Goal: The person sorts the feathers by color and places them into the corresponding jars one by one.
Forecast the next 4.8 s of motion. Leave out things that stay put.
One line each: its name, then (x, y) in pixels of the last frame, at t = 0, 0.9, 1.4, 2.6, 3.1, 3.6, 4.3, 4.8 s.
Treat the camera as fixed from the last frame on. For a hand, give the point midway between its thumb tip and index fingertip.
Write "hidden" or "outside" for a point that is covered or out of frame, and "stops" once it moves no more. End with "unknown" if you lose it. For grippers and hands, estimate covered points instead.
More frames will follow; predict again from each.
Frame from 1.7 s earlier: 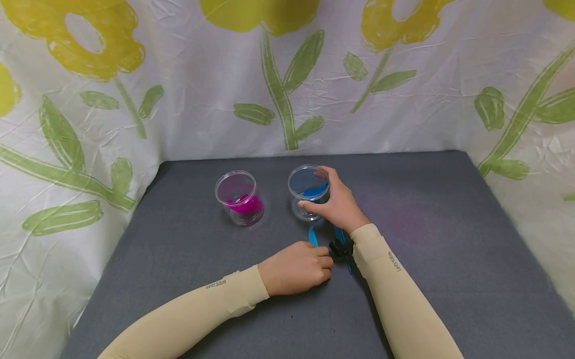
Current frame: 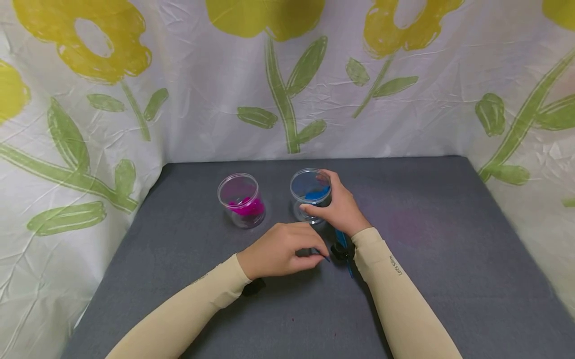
blue feather: (315, 252) (307, 181) (307, 180) hidden hidden hidden hidden hidden
left hand: (318, 257) (298, 168) (298, 164) (304, 179) (305, 186) (303, 189) (333, 252) (347, 274)

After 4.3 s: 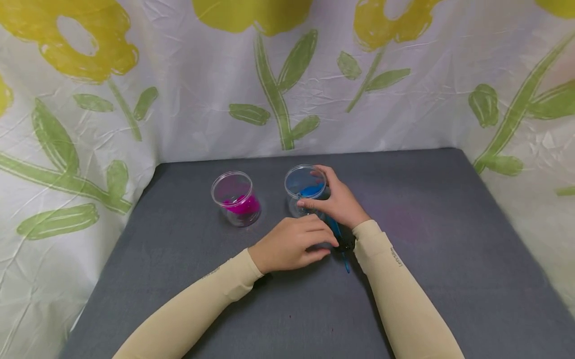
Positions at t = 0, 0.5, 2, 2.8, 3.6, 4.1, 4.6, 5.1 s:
blue feather: (337, 231) (337, 231) (340, 231) (342, 232) (341, 233) (322, 238) (312, 243) (292, 197)
left hand: (327, 248) (342, 270) (337, 269) (336, 268) (332, 270) (322, 266) (311, 251) (273, 195)

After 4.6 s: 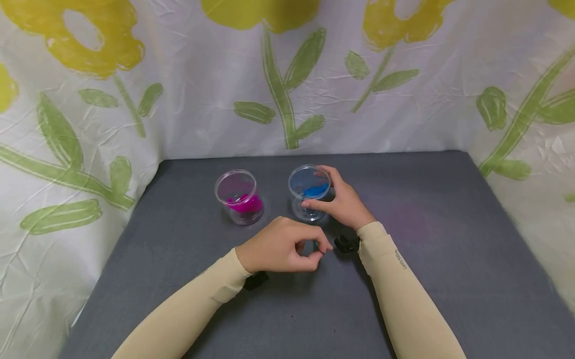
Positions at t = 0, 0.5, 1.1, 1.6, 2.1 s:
blue feather: (316, 244) (298, 198) (291, 183) (296, 182) (303, 190)
left hand: (315, 252) (278, 195) (269, 178) (277, 178) (288, 181)

